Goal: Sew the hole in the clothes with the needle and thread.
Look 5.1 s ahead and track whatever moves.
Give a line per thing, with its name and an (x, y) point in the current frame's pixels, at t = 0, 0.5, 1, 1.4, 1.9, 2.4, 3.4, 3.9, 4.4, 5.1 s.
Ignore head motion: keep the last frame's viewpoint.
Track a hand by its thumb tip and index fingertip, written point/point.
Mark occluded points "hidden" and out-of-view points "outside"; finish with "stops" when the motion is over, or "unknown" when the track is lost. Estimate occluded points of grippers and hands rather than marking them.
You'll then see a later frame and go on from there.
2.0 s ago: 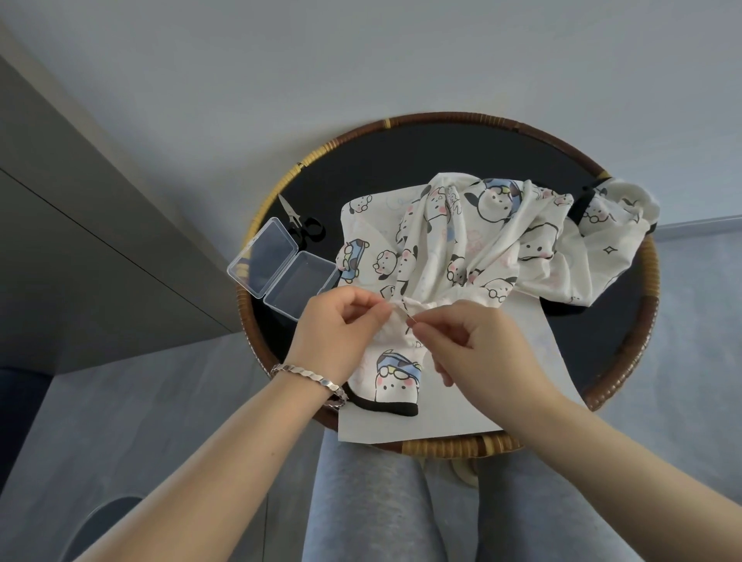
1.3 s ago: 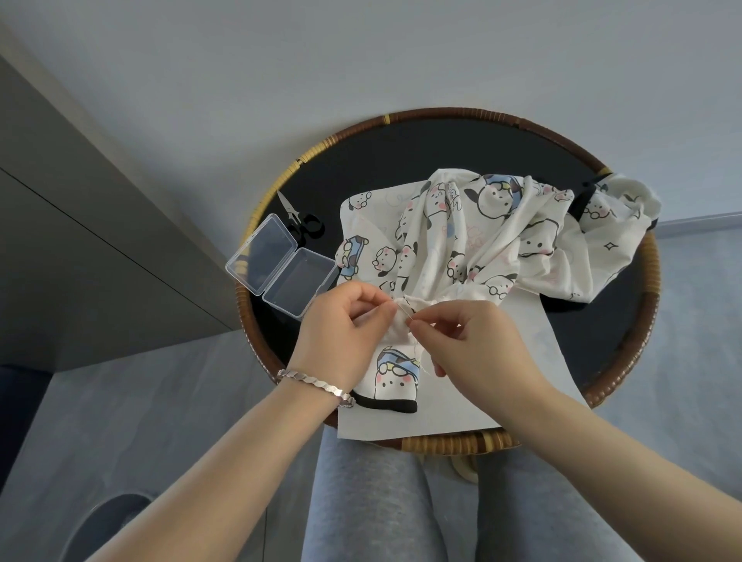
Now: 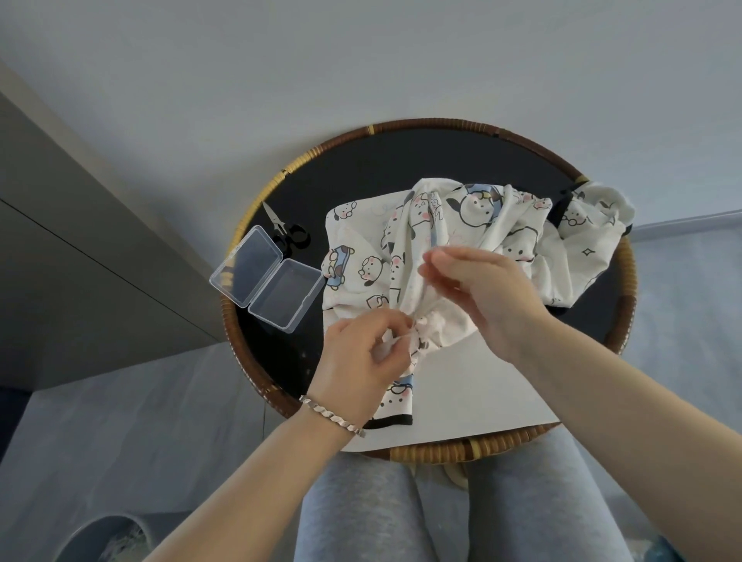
sewing needle with white thread: (427, 260) (451, 241) (433, 274) (402, 300) (398, 313) (398, 317) (400, 305) (396, 300) (468, 269) (412, 314)
left hand: (411, 336)/(410, 341) (394, 321)/(395, 332) (394, 315)/(393, 325) (384, 314)/(387, 317) (383, 314)/(380, 320) (381, 309)/(381, 320) (395, 313)/(399, 317) (408, 303)/(406, 313) (366, 297)/(362, 310) (387, 304)/(379, 315)
right hand: (428, 256)/(421, 257) (451, 238)/(439, 234) (427, 271)/(428, 283) (417, 282)/(399, 299) (414, 297)/(392, 306) (409, 301)/(389, 312) (412, 304)/(399, 306) (399, 301)/(392, 298) (481, 263)/(467, 264) (400, 312)/(401, 320)

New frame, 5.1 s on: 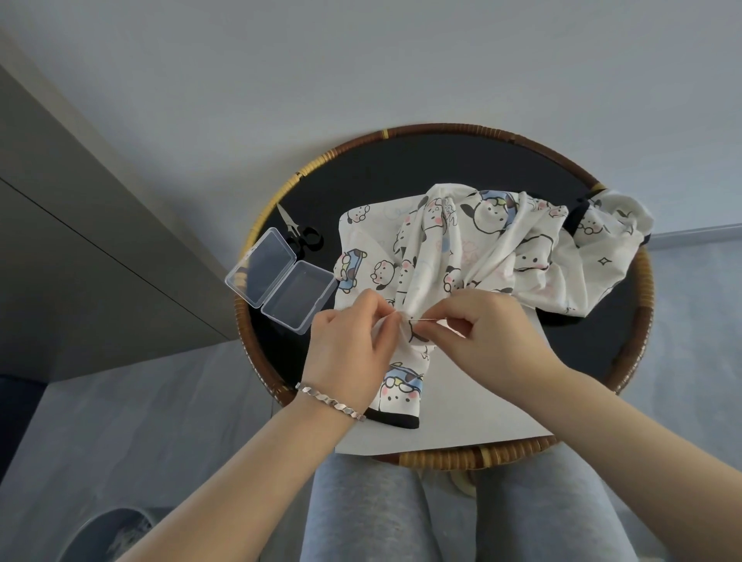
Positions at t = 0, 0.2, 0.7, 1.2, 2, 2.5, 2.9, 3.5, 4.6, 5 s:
sewing needle with white thread: (424, 320) (433, 319) (412, 307) (433, 307) (408, 352) (408, 349) (412, 357) (413, 327) (411, 311) (434, 296)
left hand: (400, 309)/(392, 320) (384, 303)/(377, 317) (397, 313)/(399, 319) (403, 327)/(407, 332) (399, 332)/(399, 336) (407, 343)/(409, 348) (417, 348)/(413, 347) (412, 330)/(413, 328) (388, 326)/(394, 332) (398, 329)/(403, 337)
right hand: (413, 318)/(413, 326) (429, 314)/(434, 324) (411, 309)/(408, 301) (433, 301)/(429, 311) (417, 359)/(402, 365) (413, 352)/(396, 362) (415, 364)/(401, 368) (405, 310)/(404, 332) (410, 312)/(406, 318) (427, 286)/(429, 297)

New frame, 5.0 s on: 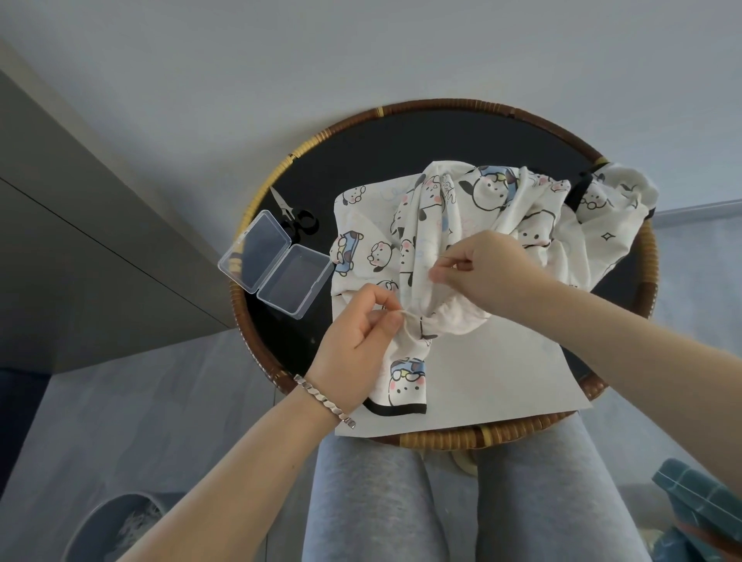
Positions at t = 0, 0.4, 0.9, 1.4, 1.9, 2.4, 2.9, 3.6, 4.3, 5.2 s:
sewing needle with white thread: (432, 276) (417, 320) (418, 294) (406, 308) (400, 318) (401, 300) (424, 277) (505, 240) (425, 305) (421, 298)
left hand: (396, 309)/(401, 318) (396, 317)/(398, 318) (389, 317)/(393, 313) (391, 314)/(396, 309) (393, 315)/(398, 316) (405, 308)/(410, 304) (413, 296)/(416, 306) (344, 280)/(347, 285) (337, 317)/(345, 299) (383, 336)/(369, 335)
right hand: (426, 266)/(428, 277) (409, 323)/(426, 333) (427, 287)/(420, 293) (411, 294)/(403, 303) (407, 306)/(403, 319) (409, 300)/(394, 300) (429, 276)/(414, 276) (526, 233)/(506, 237) (415, 307)/(427, 314) (417, 298)/(413, 310)

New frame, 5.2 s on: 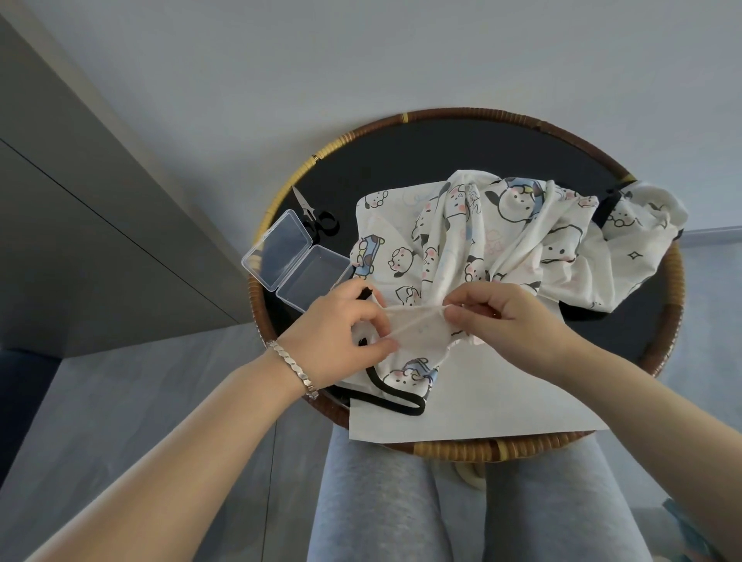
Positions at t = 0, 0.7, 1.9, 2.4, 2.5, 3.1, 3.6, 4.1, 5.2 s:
sewing needle with white thread: (445, 307) (435, 298) (425, 307) (447, 288) (437, 308) (412, 328) (418, 327) (429, 332) (428, 312)
left hand: (404, 342)/(390, 340) (365, 306)/(340, 313) (420, 307)/(425, 307) (405, 303)/(407, 308) (406, 304)/(406, 308) (410, 310)/(412, 313) (417, 318)/(421, 319) (430, 331)/(438, 314) (419, 310)/(424, 319)
right hand: (440, 306)/(436, 318) (434, 297)/(440, 316) (428, 304)/(428, 320) (457, 290)/(427, 290) (446, 307)/(419, 311) (421, 329)/(400, 334) (420, 321)/(405, 338) (430, 324)/(432, 307) (429, 311)/(424, 319)

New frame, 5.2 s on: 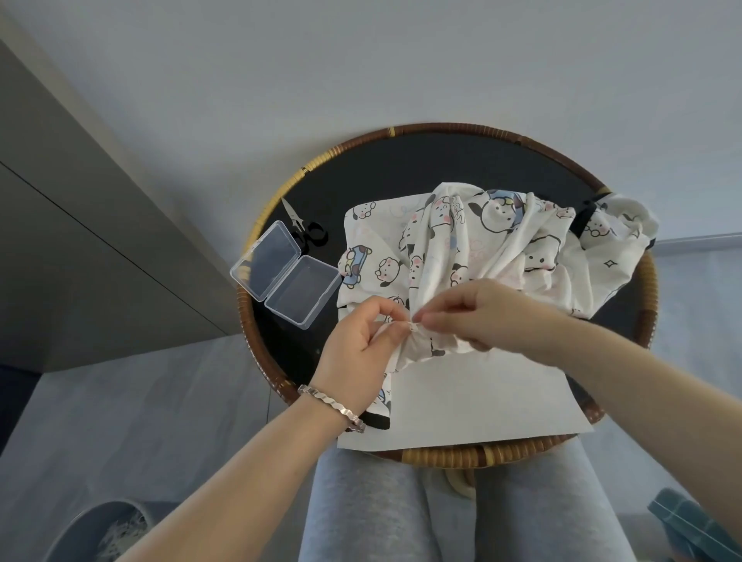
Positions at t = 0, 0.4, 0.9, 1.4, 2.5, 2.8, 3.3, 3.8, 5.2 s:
sewing needle with white thread: (414, 320) (428, 303) (406, 316) (405, 320) (404, 311) (411, 321) (425, 299) (509, 279) (394, 334)
left hand: (405, 317)/(409, 326) (382, 316)/(391, 321) (383, 313)/(387, 319) (383, 311)/(389, 316) (412, 309)/(411, 317) (423, 311)/(418, 326) (416, 299)/(417, 307) (372, 292)/(369, 301) (383, 308)/(387, 315)
right hand: (415, 318)/(410, 327) (426, 293)/(425, 306) (420, 302)/(400, 314) (416, 306)/(400, 320) (406, 319)/(391, 313) (412, 331)/(400, 322) (423, 298)/(423, 302) (516, 276)/(506, 280) (399, 340)/(387, 344)

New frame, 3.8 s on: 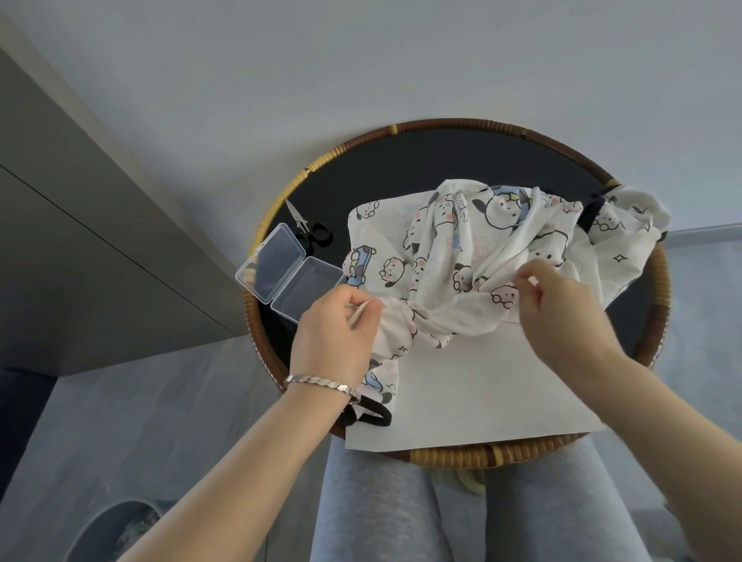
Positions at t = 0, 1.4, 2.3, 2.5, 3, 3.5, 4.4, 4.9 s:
sewing needle with white thread: (516, 277) (399, 335) (405, 334) (405, 344) (406, 330) (437, 264) (428, 311) (410, 315)
left hand: (377, 293)/(374, 302) (388, 309)/(392, 316) (399, 327)/(399, 327) (395, 329)/(397, 330) (410, 337)/(408, 321) (401, 322)/(404, 332) (394, 328)/(394, 332) (388, 331)/(395, 335)
right hand: (523, 274)/(512, 277) (404, 341)/(392, 345) (407, 341)/(395, 344) (409, 356)/(400, 355) (396, 328)/(391, 339) (443, 262)/(435, 267) (426, 303)/(426, 322) (424, 303)/(403, 309)

